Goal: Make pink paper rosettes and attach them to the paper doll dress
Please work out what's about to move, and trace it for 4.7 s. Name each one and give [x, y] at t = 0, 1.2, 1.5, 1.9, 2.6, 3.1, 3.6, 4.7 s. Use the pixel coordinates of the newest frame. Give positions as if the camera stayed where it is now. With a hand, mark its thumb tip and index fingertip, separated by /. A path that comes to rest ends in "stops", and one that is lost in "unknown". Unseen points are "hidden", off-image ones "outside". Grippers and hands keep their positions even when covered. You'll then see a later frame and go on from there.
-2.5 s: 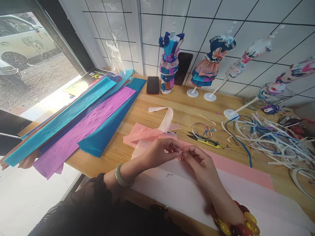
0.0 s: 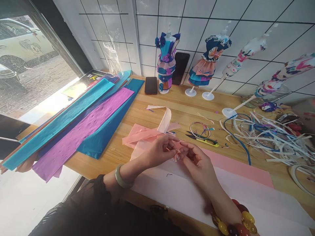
left hand: [178, 152]/[181, 143] [176, 150]/[178, 138] [177, 152]/[180, 142] [177, 149]/[178, 139] stops

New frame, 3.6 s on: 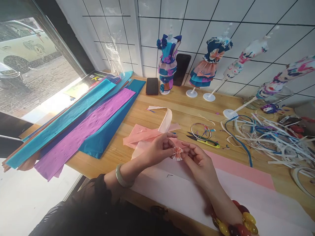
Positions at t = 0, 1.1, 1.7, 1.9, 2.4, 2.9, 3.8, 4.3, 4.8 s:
left hand: [179, 151]/[179, 138] [179, 148]/[178, 137] [181, 149]/[178, 137] [181, 149]/[178, 138] [182, 151]/[180, 139] [180, 147]/[178, 137] [179, 144]/[178, 136] [179, 148]/[177, 137] [183, 153]/[181, 140]

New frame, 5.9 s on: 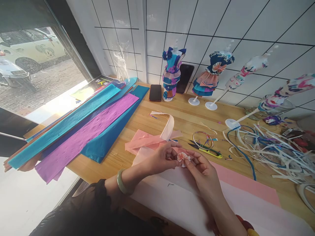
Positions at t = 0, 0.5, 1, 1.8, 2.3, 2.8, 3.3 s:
left hand: [184, 165]/[184, 148] [180, 159]/[181, 144] [181, 158]/[180, 145] [183, 159]/[182, 147] [185, 158]/[183, 147] [184, 158]/[182, 146] [184, 160]/[181, 147]

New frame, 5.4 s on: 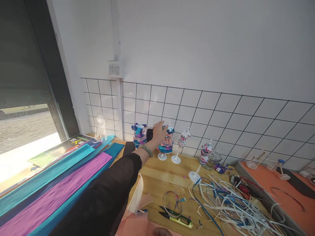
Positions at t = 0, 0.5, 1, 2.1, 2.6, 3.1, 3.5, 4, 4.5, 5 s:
pink paper rosette: hidden hidden outside outside [167, 222] [169, 213] [158, 199] [157, 195] [157, 194] [158, 192]
mini mannequin in navy, pink and teal ruffled paper dress: [166, 142] [166, 141] [160, 155] [163, 174] [163, 169] stops
left hand: [168, 126]/[166, 121] [171, 122]/[172, 124] [168, 130]/[169, 133] [169, 148]/[171, 139] [153, 194]/[151, 197] [161, 193]/[161, 193] [161, 196]/[160, 194] [158, 194]/[157, 192] stops

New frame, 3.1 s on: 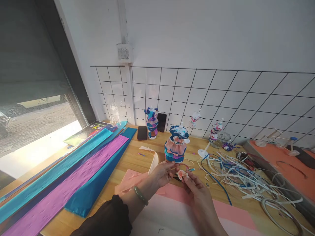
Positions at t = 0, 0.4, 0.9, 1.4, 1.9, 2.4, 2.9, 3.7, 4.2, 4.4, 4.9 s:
pink paper rosette: [182, 175] [173, 166] [171, 163] stops
right hand: [185, 177]/[187, 172] [175, 166]/[175, 163] [172, 163]/[173, 161] [173, 163]/[174, 160] stops

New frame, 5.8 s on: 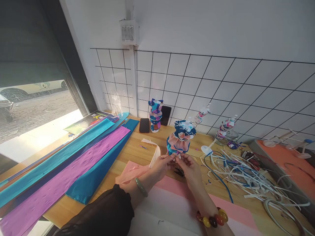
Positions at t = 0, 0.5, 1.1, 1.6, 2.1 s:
right hand: [177, 157]/[179, 155] [177, 157]/[178, 156] [177, 157]/[177, 155] [180, 159]/[180, 158] [185, 166]/[183, 164]

